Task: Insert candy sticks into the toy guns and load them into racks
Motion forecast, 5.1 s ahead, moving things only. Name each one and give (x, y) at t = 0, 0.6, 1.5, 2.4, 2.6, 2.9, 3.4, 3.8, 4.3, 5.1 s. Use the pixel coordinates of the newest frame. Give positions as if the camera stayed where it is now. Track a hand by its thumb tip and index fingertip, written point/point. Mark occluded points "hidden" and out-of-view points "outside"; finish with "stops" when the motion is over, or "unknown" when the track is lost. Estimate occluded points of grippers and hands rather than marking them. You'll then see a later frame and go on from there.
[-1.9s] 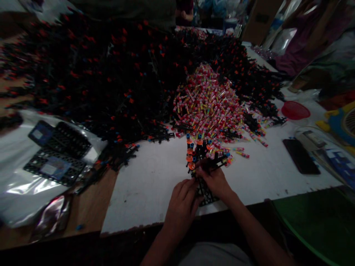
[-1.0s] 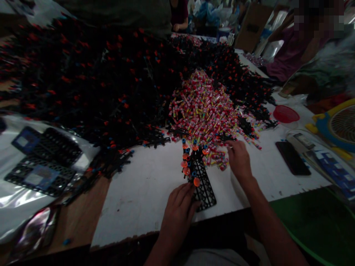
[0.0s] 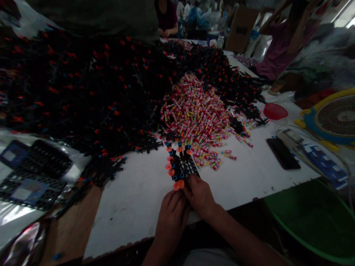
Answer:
black plastic grid rack: (188, 170) (176, 180) (171, 170) (180, 175) (180, 176) (179, 175) (171, 170) (169, 170) (163, 176) (269, 132)
black toy gun: (237, 126) (238, 126) (182, 181) hidden hidden hidden hidden hidden hidden hidden
black toy gun: hidden hidden hidden (232, 136) (232, 135) (246, 123) (195, 177) (195, 185) (177, 198) hidden
left hand: (187, 203)/(190, 194) (171, 202)/(171, 193) (180, 206)/(181, 198) (177, 205)/(176, 195) (177, 204)/(176, 195) (178, 205)/(177, 195) (178, 207)/(180, 201) (176, 206)/(178, 201) (170, 213)/(174, 206) (144, 189)/(144, 183)
right hand: (184, 186)/(183, 185) (244, 129)/(244, 129) (177, 188)/(172, 187) (239, 131)/(238, 129) (236, 128)/(233, 124) (237, 130)/(236, 127) (176, 189)/(176, 186) (177, 192)/(175, 192) (173, 197)/(170, 196) (265, 138)/(266, 141)

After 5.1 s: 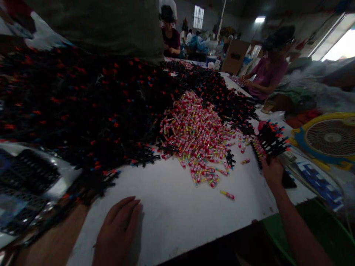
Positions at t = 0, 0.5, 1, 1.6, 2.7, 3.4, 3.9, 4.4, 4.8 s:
black plastic grid rack: (265, 150) (254, 144) stops
bunch of pink candy sticks: hidden hidden hidden hidden hidden hidden hidden (213, 188) (202, 186)
left hand: (138, 209)/(139, 202) (165, 175)/(152, 160) (164, 167)/(149, 153) (158, 164)/(151, 152) (168, 195)/(168, 181) (183, 200)/(179, 185) (182, 200)/(179, 185) (181, 200)/(179, 189) (197, 197)/(194, 194)
right hand: (262, 156)/(263, 158) (236, 155)/(244, 151) (232, 147)/(232, 143) (206, 148)/(214, 141) (213, 194)/(219, 178) (217, 193)/(208, 187) (211, 195)/(207, 189) (213, 190)/(213, 188) (203, 188)/(203, 186)

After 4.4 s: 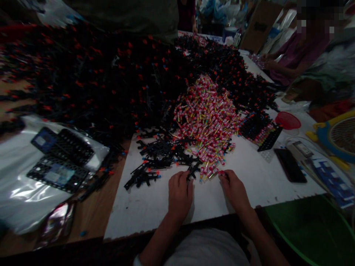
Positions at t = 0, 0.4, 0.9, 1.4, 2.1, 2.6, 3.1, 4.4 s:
black toy gun: (192, 170) (193, 168) (192, 172) (196, 174) (177, 180) (176, 179) (178, 176) (228, 157)
bunch of pink candy sticks: (221, 174) (210, 172) (209, 175) (217, 174) (199, 180) (202, 181) (198, 183) (202, 177)
left hand: (192, 182)/(190, 173) (206, 180)/(203, 177) (203, 188)/(207, 180) (193, 178)/(191, 177) (187, 181)/(188, 179) (188, 180)/(187, 179) (190, 179)/(189, 177) (187, 173)/(186, 174)
right hand: (221, 176)/(221, 174) (212, 174)/(211, 172) (204, 176)/(206, 176) (212, 174)/(213, 172) (193, 184)/(194, 177) (193, 185)/(196, 181) (191, 189)/(193, 186) (196, 180)/(195, 177)

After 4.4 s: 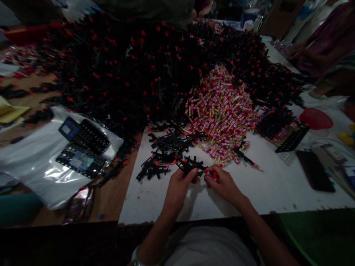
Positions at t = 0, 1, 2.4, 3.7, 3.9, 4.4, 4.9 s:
black toy gun: (186, 167) (186, 171) (239, 153) hidden hidden hidden hidden
black toy gun: hidden (195, 163) (195, 163) (187, 172) (188, 172) (188, 171) hidden
bunch of pink candy sticks: (212, 174) (214, 176) (259, 171) (211, 175) (212, 175) (206, 182) hidden
left hand: (197, 170)/(196, 170) (200, 173)/(197, 170) (202, 171)/(201, 168) (199, 173)/(199, 174) (199, 173)/(199, 173) (200, 175)/(200, 174) (160, 169)/(158, 164)
right hand: (206, 177)/(205, 174) (206, 177)/(205, 174) (245, 168)/(246, 160) (208, 179)/(207, 179) (208, 179)/(207, 179) (202, 186)/(204, 188) (226, 163)/(224, 158)

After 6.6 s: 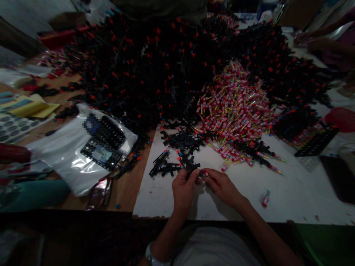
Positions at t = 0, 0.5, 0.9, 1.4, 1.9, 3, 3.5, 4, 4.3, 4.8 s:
black toy gun: (189, 165) (244, 150) hidden hidden hidden hidden hidden hidden hidden hidden
black toy gun: hidden (185, 161) (185, 161) (185, 161) (182, 171) (190, 172) (192, 172) (191, 172) (201, 172) hidden
left hand: (198, 170)/(197, 172) (186, 167)/(185, 163) (174, 174)/(174, 165) (183, 170)/(184, 163) (193, 172)/(196, 175) (203, 173)/(202, 173) (204, 173)/(204, 174) (203, 175)/(201, 177) (208, 177)/(207, 174) (163, 169)/(154, 160)
right hand: (206, 179)/(198, 176) (250, 166)/(250, 156) (220, 162)/(217, 153) (256, 159)/(254, 149) (199, 177)/(197, 174) (212, 176)/(208, 169) (214, 175)/(209, 172) (210, 180)/(205, 179) (221, 180)/(220, 168) (251, 182)/(243, 173)

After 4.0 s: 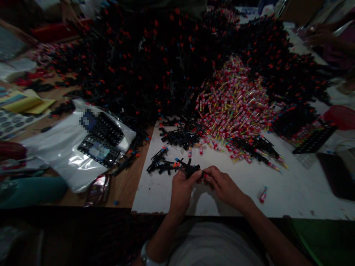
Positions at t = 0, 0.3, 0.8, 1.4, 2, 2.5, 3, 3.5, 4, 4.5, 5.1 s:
black toy gun: (189, 168) (199, 169) hidden hidden hidden hidden hidden hidden hidden hidden hidden
black toy gun: (158, 157) (158, 157) (159, 157) (171, 161) (174, 159) (174, 159) (174, 159) (174, 159) (166, 157) (184, 169) (190, 167)
black toy gun: (165, 166) (165, 166) (165, 166) (177, 165) (181, 169) (184, 173) (183, 172) (182, 174) (182, 174) hidden hidden
pink candy stick: hidden hidden (219, 171) (221, 172) (216, 170) (216, 170) (205, 169) (206, 169) (208, 162) (214, 166) (214, 172)
left hand: (201, 172)/(200, 174) (207, 174)/(205, 171) (161, 166)/(152, 158) (171, 172)/(166, 163) (187, 175)/(189, 167) (183, 178)/(185, 171) (182, 180)/(184, 174) (171, 165)/(166, 162) (173, 159)/(172, 158) (191, 169)/(189, 166) (202, 170)/(197, 165)
right hand: (208, 177)/(203, 176) (220, 177)/(218, 165) (249, 179)/(241, 170) (234, 179)/(231, 175) (230, 173)/(223, 170) (228, 170)/(223, 170) (217, 171)/(210, 164) (212, 169)/(206, 167) (211, 166)/(211, 159) (215, 163)/(213, 160) (211, 175)/(210, 174)

